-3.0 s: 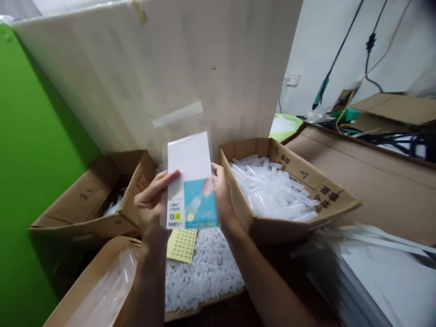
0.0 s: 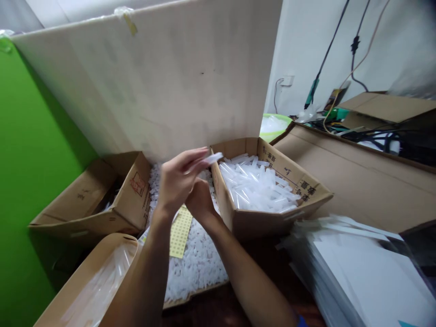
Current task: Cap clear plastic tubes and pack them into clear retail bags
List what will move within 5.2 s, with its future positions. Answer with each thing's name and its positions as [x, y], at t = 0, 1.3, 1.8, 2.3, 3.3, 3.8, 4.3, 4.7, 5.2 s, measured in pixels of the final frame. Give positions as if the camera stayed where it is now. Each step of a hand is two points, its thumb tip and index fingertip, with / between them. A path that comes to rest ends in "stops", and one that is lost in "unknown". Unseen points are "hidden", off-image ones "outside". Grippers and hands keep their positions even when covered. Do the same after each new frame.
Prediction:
clear plastic tube: [211, 159] [174, 180] [173, 178] [152, 181] [166, 180] [178, 175] [170, 182] [169, 179] [175, 181]
left hand: [212, 161]/[211, 154] [176, 179]/[183, 177] [178, 172]/[180, 174] [152, 170]/[154, 173] [165, 172]/[166, 174] [180, 174]/[181, 174] [181, 184]/[175, 169] [180, 182]/[169, 163] [178, 181]/[177, 179]

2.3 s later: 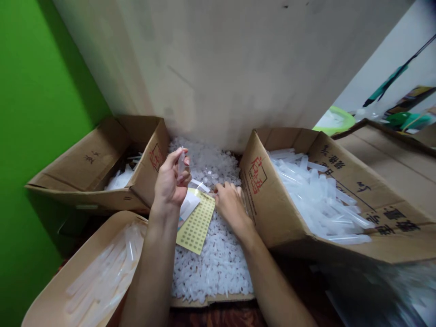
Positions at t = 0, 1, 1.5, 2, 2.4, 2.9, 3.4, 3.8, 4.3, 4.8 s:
clear retail bag with white and blue card: [188, 205] [188, 205] [188, 205] [188, 205] [188, 205] [188, 205] [188, 205] [188, 216] [188, 207] [214, 202]
clear plastic tube: [181, 163] [202, 166] [226, 166] [214, 173] [214, 169] [222, 174] [219, 165] [237, 162] [249, 159] [248, 169]
small clear plastic cap: hidden [232, 165] [237, 162] [233, 176] [232, 171] [236, 176] [230, 170] [247, 163] [250, 155] hidden
white adhesive backing strip: [200, 185] [200, 185] [200, 185] [200, 185] [200, 185] [200, 185] [200, 185] [205, 188] [208, 180] [236, 174]
left hand: [183, 149]/[185, 153] [202, 154]/[205, 159] [234, 166]/[229, 164] [230, 179]/[229, 158] [230, 177]/[221, 146] [229, 175]/[230, 173] [215, 150]/[210, 153] [206, 192]/[198, 181] [196, 205]/[190, 191] [221, 205]/[201, 187]
right hand: [215, 193]/[213, 194] [229, 167]/[226, 161] [238, 161]/[241, 156] [232, 157]/[230, 189] [227, 164]/[228, 172] [233, 160]/[240, 189] [229, 167]/[226, 176] [235, 163]/[238, 159] [242, 157]/[242, 148] [238, 170]/[236, 155]

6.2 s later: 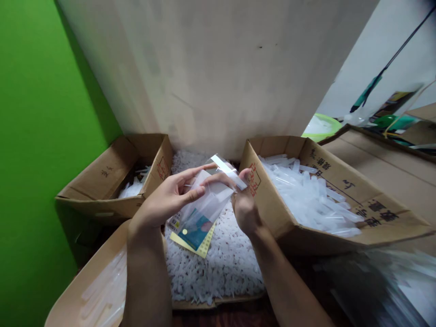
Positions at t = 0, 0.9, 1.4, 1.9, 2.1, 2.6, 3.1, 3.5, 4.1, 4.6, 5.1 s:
clear retail bag with white and blue card: [202, 209] [219, 185] [211, 194] [230, 194] [225, 208] [214, 207] [213, 200] [216, 194] [213, 197] [166, 206] [182, 202]
clear plastic tube: [196, 205] [214, 184] [204, 186] hidden hidden hidden hidden hidden hidden hidden hidden
clear plastic tube: [208, 200] [222, 186] [214, 189] hidden hidden hidden hidden hidden hidden hidden hidden
white adhesive backing strip: [229, 172] [236, 139] [252, 149] [240, 162] [229, 162] [203, 162] [176, 162] [208, 168] [208, 168] [138, 172] [170, 169]
left hand: [211, 189]/[214, 168] [217, 183]/[207, 198] [208, 178]/[205, 191] [236, 194]/[242, 176] [227, 176]/[234, 169] [222, 182]/[226, 180] [159, 152]/[160, 156] [170, 168]/[169, 170] [198, 165]/[201, 169] [131, 162]/[124, 161] [157, 151]/[147, 153]
right hand: [246, 168]/[203, 184] [236, 162]/[235, 168] [237, 163]/[228, 176] [241, 159]/[231, 167] [229, 167]/[220, 174] [214, 185]/[204, 189] [217, 178]/[203, 173] [221, 174]/[209, 168] [219, 176]/[206, 168] [204, 184]/[199, 178] [182, 203]/[175, 197]

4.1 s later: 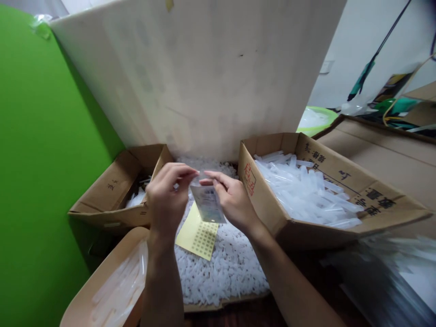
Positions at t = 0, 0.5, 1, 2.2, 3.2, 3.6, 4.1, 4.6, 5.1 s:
clear retail bag with white and blue card: [208, 200] [166, 213] [183, 208] [180, 191] [249, 315] [249, 318] [247, 320] [249, 325] outside
white adhesive backing strip: [200, 174] [138, 183] [164, 177] hidden hidden hidden hidden hidden hidden
left hand: [190, 172]/[193, 175] [131, 175]/[125, 174] [151, 164]/[143, 165] [185, 193]/[184, 176] outside outside outside outside outside
right hand: [212, 179]/[200, 174] [199, 188]/[195, 183] [181, 208]/[175, 203] [197, 215]/[196, 170] outside outside outside outside outside

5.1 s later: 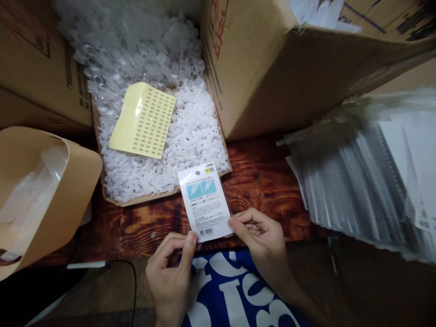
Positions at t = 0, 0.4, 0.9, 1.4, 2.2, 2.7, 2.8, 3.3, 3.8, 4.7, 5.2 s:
clear retail bag with white and blue card: [205, 202] [206, 205] [208, 210] [209, 207] [205, 215] [205, 215] [205, 215] [201, 218] [204, 210] [207, 206] [210, 188]
left hand: [193, 235]/[197, 252] [194, 236]/[198, 256] [196, 235]/[201, 262] [202, 250]/[207, 250] [193, 229]/[194, 237] [192, 227]/[191, 235] [194, 228]/[192, 236] [191, 231]/[189, 237] [195, 226]/[193, 225] [203, 235]/[204, 241] [190, 223]/[188, 218]
right hand: [228, 219]/[232, 227] [228, 218]/[234, 229] [229, 214]/[234, 237] [226, 212]/[235, 234] [228, 215]/[236, 234] [226, 214]/[237, 234] [227, 213]/[237, 234] [221, 214]/[225, 226] [225, 205]/[228, 220] [232, 203]/[233, 218] [231, 191]/[230, 204]

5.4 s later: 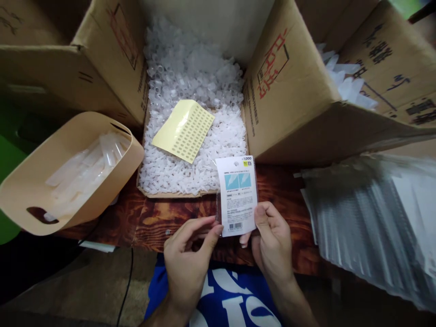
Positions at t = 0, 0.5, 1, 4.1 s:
clear retail bag with white and blue card: [421, 209] [421, 209] [421, 209] [256, 202]
left hand: [218, 226]/[217, 219] [219, 226]/[215, 223] [210, 223]/[214, 230] [213, 196]/[233, 182]
right hand: [257, 205]/[250, 217] [259, 214]/[253, 222] [255, 214]/[250, 224] [262, 257]/[261, 262]

